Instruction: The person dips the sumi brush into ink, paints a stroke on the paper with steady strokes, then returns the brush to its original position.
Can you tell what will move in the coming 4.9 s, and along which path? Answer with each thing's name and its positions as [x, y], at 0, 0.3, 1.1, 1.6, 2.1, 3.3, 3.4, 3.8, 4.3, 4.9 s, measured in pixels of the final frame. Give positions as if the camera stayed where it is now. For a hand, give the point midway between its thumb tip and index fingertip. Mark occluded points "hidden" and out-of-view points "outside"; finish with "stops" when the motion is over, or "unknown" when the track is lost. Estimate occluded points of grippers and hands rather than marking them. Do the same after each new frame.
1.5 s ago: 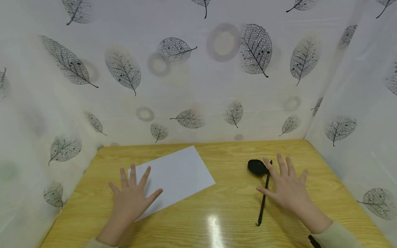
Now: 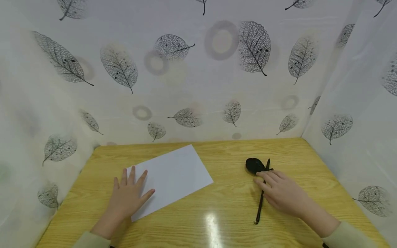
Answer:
white sheet of paper: [167, 179] [167, 179] [168, 179] [170, 180] [170, 181] [185, 183] [187, 183] [194, 184] hidden hidden
dark sumi brush: [263, 191] [263, 191] [264, 191] [263, 190] [263, 188] [268, 177] [268, 176] [273, 169] [281, 162] [291, 159]
right hand: [257, 186] [257, 189] [260, 194] [260, 194] [259, 193] [266, 180] [267, 178] [273, 169] [282, 160] [287, 158]

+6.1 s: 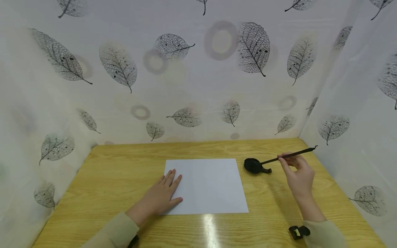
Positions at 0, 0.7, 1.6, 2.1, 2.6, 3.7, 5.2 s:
dark sumi brush: [284, 157] [285, 158] [289, 155] [292, 156] [294, 156] [298, 156] [303, 154]
right hand: [281, 157] [283, 158] [289, 155] [291, 154] [294, 154] [297, 154] [303, 153]

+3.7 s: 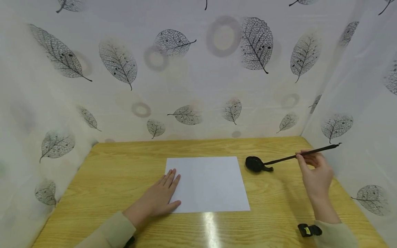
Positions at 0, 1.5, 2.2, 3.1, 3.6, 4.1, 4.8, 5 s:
dark sumi brush: [301, 155] [306, 153] [296, 152] [272, 145] [261, 145] [252, 146] [236, 151] [232, 152]
right hand: [300, 153] [305, 152] [293, 150] [271, 144] [260, 144] [251, 145] [235, 150] [231, 152]

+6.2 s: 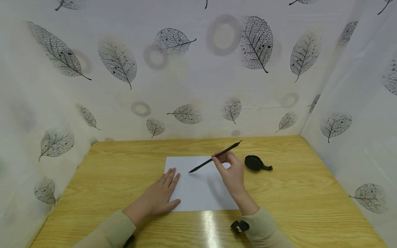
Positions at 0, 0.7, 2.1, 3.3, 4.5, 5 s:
dark sumi brush: [215, 157] [210, 158] [210, 160] [212, 159] [235, 157] [243, 158]
right hand: [213, 157] [208, 157] [208, 159] [210, 158] [234, 156] [241, 157]

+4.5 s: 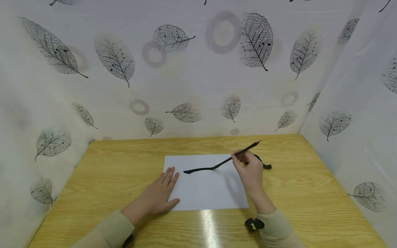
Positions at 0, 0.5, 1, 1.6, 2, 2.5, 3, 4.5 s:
dark sumi brush: [234, 156] [242, 157] [245, 158] [248, 159] [248, 159] [248, 160] [247, 159] [264, 146]
right hand: [233, 155] [241, 156] [244, 158] [246, 159] [246, 159] [245, 160] [245, 159] [261, 145]

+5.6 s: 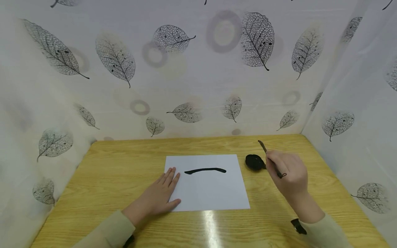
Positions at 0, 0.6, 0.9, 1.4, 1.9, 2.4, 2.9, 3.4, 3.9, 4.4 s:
dark sumi brush: [270, 158] [269, 169] [269, 173] [268, 177] [264, 182] [263, 185] stops
right hand: [269, 155] [268, 167] [268, 172] [267, 177] [262, 185] [260, 189] [263, 189] stops

